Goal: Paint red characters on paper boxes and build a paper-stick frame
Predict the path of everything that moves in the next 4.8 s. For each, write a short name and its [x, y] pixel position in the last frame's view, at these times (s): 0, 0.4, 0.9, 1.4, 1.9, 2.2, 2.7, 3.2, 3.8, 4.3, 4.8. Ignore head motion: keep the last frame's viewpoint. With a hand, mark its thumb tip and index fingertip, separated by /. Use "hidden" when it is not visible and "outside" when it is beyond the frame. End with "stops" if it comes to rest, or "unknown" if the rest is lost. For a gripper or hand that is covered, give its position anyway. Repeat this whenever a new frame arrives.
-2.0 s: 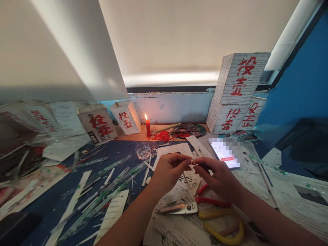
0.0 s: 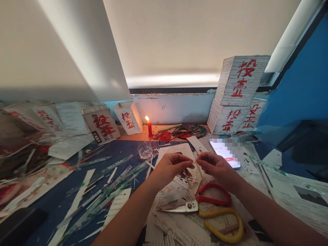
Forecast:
thin rolled paper stick: [195, 161] [189, 159] [184, 163] [176, 161] [191, 170] [187, 176] [185, 177] [186, 178] stops
left hand: [194, 163]/[193, 165] [190, 158]/[189, 160] [183, 162]/[184, 164] [179, 156]/[179, 160] [189, 170]/[188, 173] [185, 175]/[184, 179] [183, 174]/[181, 177] [183, 176]/[180, 181] [183, 177]/[179, 181] [184, 175]/[179, 182] [184, 168]/[178, 179]
right hand: [198, 161]/[198, 161] [212, 148]/[211, 144] [203, 179]/[199, 180] [202, 178]/[201, 181] [196, 170]/[195, 170] [193, 178]/[189, 179] [191, 182]/[188, 186] [193, 181]/[190, 181] [194, 183]/[192, 185] stops

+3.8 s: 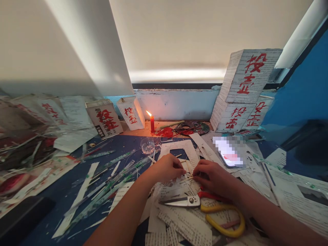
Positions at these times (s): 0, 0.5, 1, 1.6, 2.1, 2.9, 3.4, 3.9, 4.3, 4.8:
scissors with red and yellow handles: [201, 201] [201, 201] [201, 201] [201, 201] [201, 201] [201, 201] [201, 201] [201, 201] [202, 201] [212, 193]
thin rolled paper stick: [189, 175] [189, 175] [188, 176] [186, 178] [185, 179] [185, 179] [185, 179] [186, 179] [186, 159] [175, 136]
left hand: [185, 173]/[182, 177] [187, 171]/[181, 177] [187, 163]/[181, 175] [176, 182]/[173, 181] [174, 183]/[176, 184] [174, 184]/[177, 184] [174, 185]/[177, 185] [173, 184]/[177, 185] [183, 166]/[181, 170] [177, 145]/[175, 148]
right hand: [196, 179]/[195, 181] [195, 179]/[194, 180] [194, 179]/[194, 180] [195, 178]/[193, 179] [194, 178]/[193, 180] [195, 179]/[192, 181] [195, 179]/[193, 181] [195, 179]/[193, 180] [222, 217]/[216, 200] [228, 200]/[223, 193]

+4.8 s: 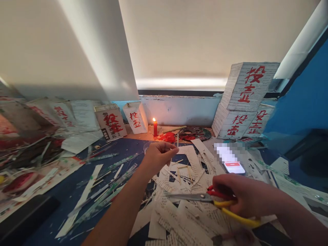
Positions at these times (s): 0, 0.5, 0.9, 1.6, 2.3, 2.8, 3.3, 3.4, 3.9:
scissors with red and yellow handles: [213, 200] [215, 164] [212, 165] [212, 165] [209, 167] [205, 169] [205, 171] [209, 175] [216, 189]
thin rolled paper stick: [178, 141] [183, 145] [185, 148] [185, 147] [185, 143] [186, 148] [180, 151] [180, 153] [179, 148]
left hand: [180, 150]/[177, 153] [183, 153]/[182, 154] [184, 156]/[184, 156] [183, 155]/[184, 154] [184, 151]/[183, 152] [185, 155]/[187, 159] [185, 153]/[182, 148] [188, 154]/[187, 145] [189, 157]/[193, 154]
right hand: [229, 208]/[224, 200] [217, 179]/[216, 162] [212, 178]/[213, 163] [213, 176]/[215, 165] [207, 178]/[212, 173] [203, 181]/[209, 180] [199, 179]/[209, 190] [201, 186]/[212, 199] [221, 205]/[218, 214]

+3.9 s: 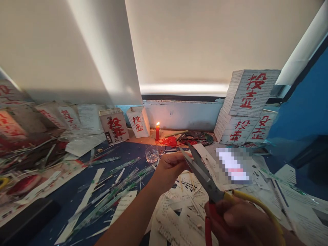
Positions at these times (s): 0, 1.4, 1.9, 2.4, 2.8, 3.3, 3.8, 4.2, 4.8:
scissors with red and yellow handles: [220, 197] [216, 176] [212, 175] stops
thin rolled paper stick: [182, 153] [189, 150] [191, 155] [191, 156] [191, 156] [192, 156] [194, 159] stops
left hand: [192, 163]/[196, 159] [187, 155]/[190, 155] [190, 158]/[194, 157] [190, 158]/[193, 157] [190, 159]/[193, 158] [192, 159]/[194, 158] [195, 163]/[197, 163] [194, 162]/[197, 163] [195, 162]/[198, 166]
right hand: [226, 214]/[223, 225] [207, 183]/[212, 186] [206, 185]/[212, 189] [207, 184]/[208, 188] [208, 186]/[210, 188] [208, 186]/[207, 186] [206, 184]/[211, 191] [205, 182]/[210, 188] [207, 182]/[211, 187]

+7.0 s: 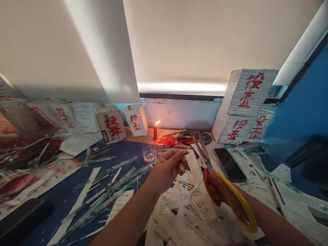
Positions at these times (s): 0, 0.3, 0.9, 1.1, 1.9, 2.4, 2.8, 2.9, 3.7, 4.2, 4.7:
scissors with red and yellow handles: [212, 172] [209, 195] [205, 211] [205, 211] [205, 211] [205, 211] [207, 210] [210, 209] [206, 174] [205, 175] [207, 177]
thin rolled paper stick: [184, 150] [168, 139] [204, 173] [205, 174] [186, 155] [179, 149] [172, 143] [171, 141] [184, 148] [187, 152] [192, 155]
left hand: [184, 152]/[187, 154] [168, 142]/[169, 143] [198, 175]/[204, 174] [199, 177]/[205, 174] [187, 156]/[189, 156] [181, 151]/[182, 151] [173, 145]/[174, 144] [172, 144]/[172, 142] [183, 151]/[183, 150] [188, 153]/[186, 153] [194, 159]/[191, 160]
right hand: [209, 175]/[208, 189] [212, 214]/[217, 202] [208, 180]/[207, 181] [208, 177]/[213, 187] [212, 203]/[204, 180] [215, 208]/[206, 198] [213, 202]/[210, 202] [216, 200]/[211, 200] [202, 184]/[204, 185] [201, 183]/[205, 185] [202, 183]/[207, 183]

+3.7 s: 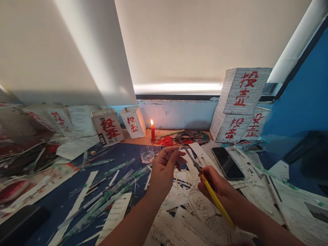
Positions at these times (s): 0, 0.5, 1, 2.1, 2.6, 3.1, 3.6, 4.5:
scissors with red and yellow handles: [201, 174] [200, 176] [203, 177] [204, 179] [216, 171] [215, 172] [221, 167] [211, 172]
thin rolled paper stick: [179, 148] [182, 153] [187, 156] [192, 162] [197, 160] [202, 170] [203, 169] [188, 156]
left hand: [179, 151]/[179, 150] [183, 154]/[182, 153] [189, 159]/[186, 160] [192, 166]/[191, 170] [192, 164]/[194, 165] [201, 169]/[202, 174] [200, 168]/[205, 176] [190, 160]/[194, 164]
right hand: [197, 184]/[201, 185] [197, 183]/[202, 185] [198, 184]/[204, 183] [203, 184]/[204, 184] [205, 171]/[207, 180] [201, 176]/[208, 176] [206, 169]/[213, 170] [204, 178]/[209, 184]

